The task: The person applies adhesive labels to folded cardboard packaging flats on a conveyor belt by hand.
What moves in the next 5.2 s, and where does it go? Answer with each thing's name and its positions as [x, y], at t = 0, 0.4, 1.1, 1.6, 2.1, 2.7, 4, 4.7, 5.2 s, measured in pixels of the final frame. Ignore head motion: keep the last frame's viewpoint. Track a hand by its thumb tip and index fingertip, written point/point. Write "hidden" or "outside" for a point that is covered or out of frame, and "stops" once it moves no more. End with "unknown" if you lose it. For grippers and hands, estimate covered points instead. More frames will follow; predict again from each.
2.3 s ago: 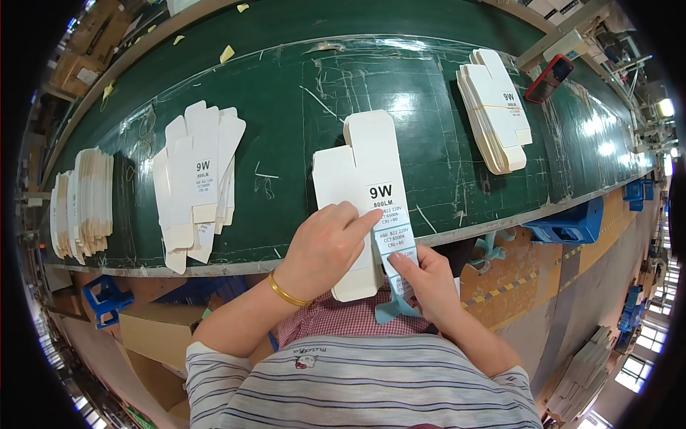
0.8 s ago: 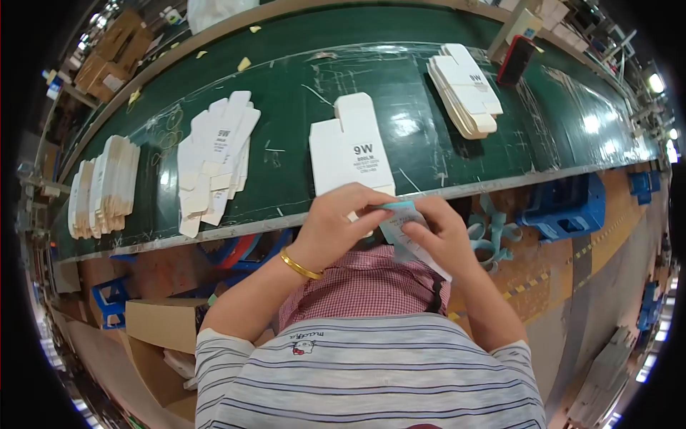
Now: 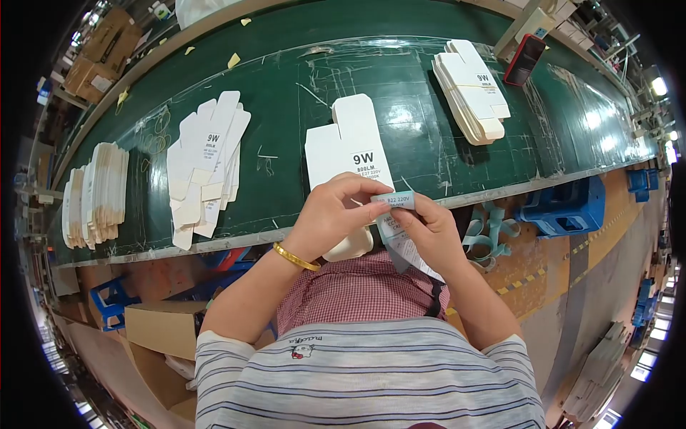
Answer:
strip of labels on blue backing: [399, 223] [393, 218] [382, 221] [382, 219] [382, 218] [383, 218] [440, 254] [425, 252] [408, 235]
white 9W carton flat: [345, 169] [345, 169] [345, 169] [345, 169] [345, 169] [345, 169] [345, 169] [351, 162] [182, 181]
left hand: [382, 208]/[386, 194] [370, 196]/[374, 183] [336, 201]/[353, 183] [336, 199]/[354, 180] [340, 196]/[360, 174] [341, 197]/[360, 177] [343, 210]/[359, 195] [365, 202]/[362, 197] [285, 233]/[282, 206]
right hand: [396, 214]/[389, 206] [392, 218]/[392, 218] [380, 204]/[374, 214] [379, 201]/[374, 213] [380, 202]/[374, 210] [380, 201]/[375, 211] [448, 238]/[439, 231] [433, 230]/[424, 224] [458, 209]/[426, 187]

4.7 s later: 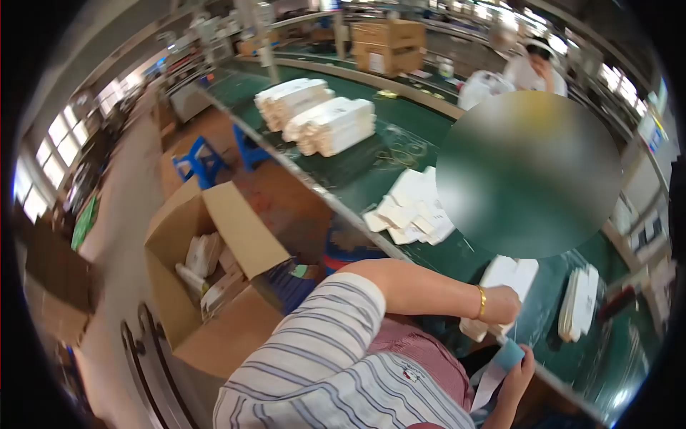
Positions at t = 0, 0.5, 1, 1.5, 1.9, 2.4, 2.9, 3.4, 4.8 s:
strip of labels on blue backing: [501, 367] [527, 335] [558, 347] [541, 365] [524, 354] [521, 342] [512, 332] [513, 326] [506, 331]
white 9W carton flat: [501, 292] [405, 196] stops
left hand: [500, 314]/[500, 311] [481, 286]/[487, 274] [556, 350]/[544, 361] [549, 351]/[533, 362] [522, 328]/[543, 325] [515, 330]/[528, 327] [509, 322]/[518, 315] [511, 315]/[517, 309] [508, 302]/[518, 288]
right hand: [517, 356]/[515, 350] [554, 336]/[556, 312] [607, 333]/[619, 320] [523, 380]/[524, 370] [517, 369]/[518, 362] [515, 345]/[518, 346] [512, 332]/[515, 329] [513, 323]/[516, 324] [513, 327]/[506, 331]

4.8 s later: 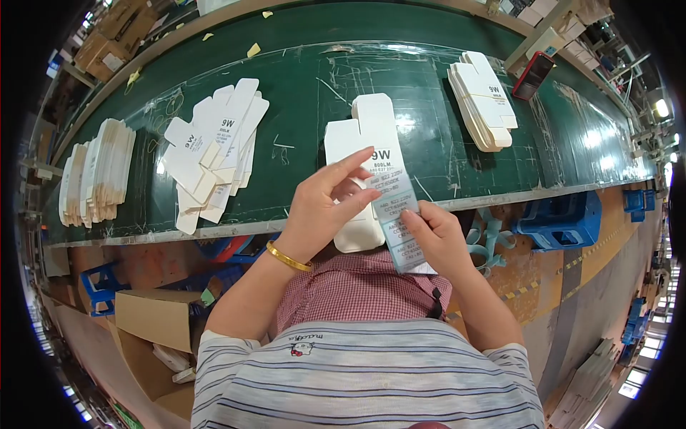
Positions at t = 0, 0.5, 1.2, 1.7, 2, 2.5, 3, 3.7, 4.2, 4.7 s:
strip of labels on blue backing: [400, 223] [391, 213] [391, 209] [391, 210] [390, 216] [410, 242] [412, 246] [398, 246] [404, 239] [396, 227]
white 9W carton flat: [363, 168] [363, 168] [363, 168] [363, 168] [363, 168] [363, 168] [363, 166] [204, 155] stops
left hand: [367, 195]/[369, 165] [344, 196]/[363, 176] [350, 192]/[368, 170] [351, 191]/[369, 170] [359, 188]/[377, 170] [364, 204]/[379, 185] [375, 207]/[371, 202] [378, 243]/[384, 218] [387, 237]/[397, 222] [378, 210]/[383, 192]
right hand: [404, 215]/[400, 219] [396, 201]/[385, 205] [395, 202]/[385, 206] [395, 203]/[385, 207] [394, 218]/[386, 219] [419, 254]/[407, 249] [417, 252]/[406, 244] [405, 257]/[399, 238] [403, 236]/[402, 233] [400, 233]/[396, 233]

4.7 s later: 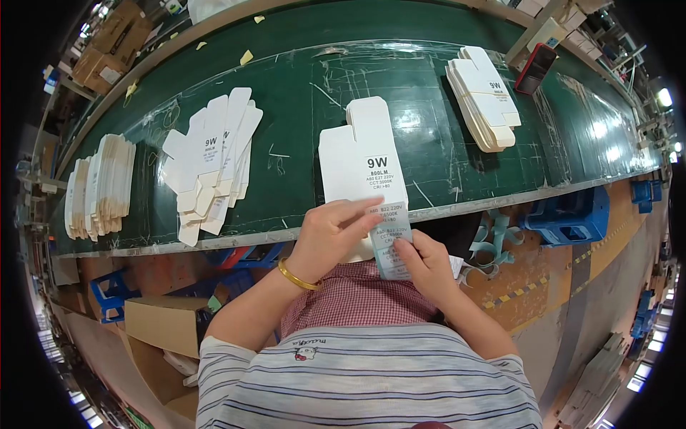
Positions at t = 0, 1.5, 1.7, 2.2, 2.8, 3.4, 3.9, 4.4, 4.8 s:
strip of labels on blue backing: [392, 238] [390, 221] [389, 223] [390, 226] [393, 241] [429, 263] [410, 260] [413, 266] [409, 258]
white 9W carton flat: [361, 176] [361, 176] [361, 176] [361, 176] [361, 176] [360, 176] [204, 165] stops
left hand: [373, 222]/[378, 203] [349, 206]/[367, 184] [350, 205]/[368, 184] unknown
right hand: [397, 244]/[394, 243] [393, 207]/[381, 214] [393, 207]/[381, 213] [394, 210]/[381, 214] [401, 247]/[394, 246] [435, 267]/[426, 259] [418, 267]/[412, 263] [415, 269]/[408, 256] [411, 247]/[405, 248]

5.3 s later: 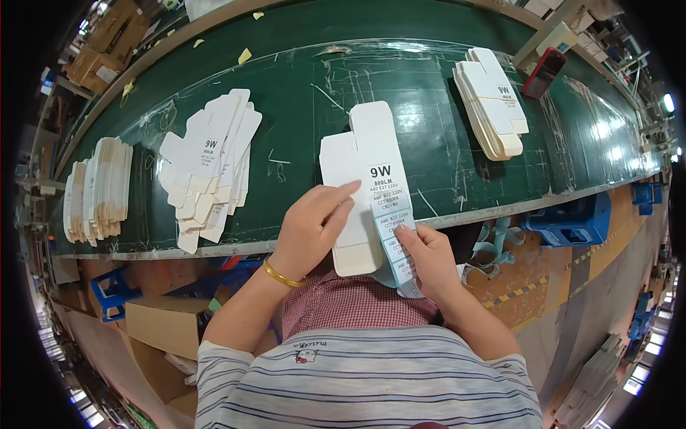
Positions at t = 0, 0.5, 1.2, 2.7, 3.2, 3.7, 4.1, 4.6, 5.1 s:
strip of labels on blue backing: [397, 238] [394, 231] [394, 229] [421, 269] [400, 262] [406, 303] [406, 284] [397, 252] [389, 238]
white 9W carton flat: [362, 187] [362, 187] [362, 187] [365, 170] [178, 151] stops
left hand: [347, 209]/[356, 187] [346, 216]/[365, 196] [349, 214]/[367, 192] [372, 227]/[373, 221] [334, 275]/[338, 244] [388, 302]/[391, 285] [386, 276]/[393, 261] [374, 238]/[383, 225] [344, 216]/[356, 200]
right hand: [400, 230]/[390, 236] [398, 217]/[386, 227] [397, 216]/[386, 225] [421, 278]/[416, 278] [409, 276]/[412, 272] [415, 276]/[411, 273] [405, 270]/[399, 263] [401, 254]/[393, 247] [392, 225]/[381, 227]

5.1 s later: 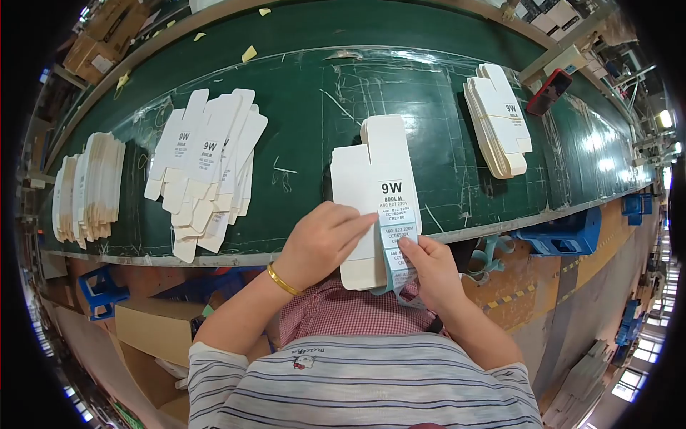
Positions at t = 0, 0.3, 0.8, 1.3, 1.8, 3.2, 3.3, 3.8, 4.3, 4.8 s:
strip of labels on blue backing: [401, 255] [401, 248] [402, 246] [402, 247] [437, 278] [427, 297] [428, 294] [426, 277] [430, 245] [406, 245]
white 9W carton flat: [374, 199] [374, 199] [374, 199] [374, 199] [373, 201] [149, 168] stops
left hand: [357, 233]/[371, 218] [360, 233]/[380, 215] [362, 229]/[382, 211] [368, 224]/[388, 208] [373, 238]/[392, 225] [404, 293]/[411, 269] [412, 296]/[419, 270] [406, 263]/[413, 248] [361, 223]/[368, 195] [363, 231]/[385, 214]
right hand: [403, 242]/[390, 243] [403, 239]/[390, 241] [404, 237]/[392, 239] [404, 247]/[395, 247] [439, 286]/[433, 278] [427, 297]/[430, 280] [431, 296]/[430, 276] [428, 268]/[429, 267] [437, 239]/[429, 245] [411, 235]/[401, 241]

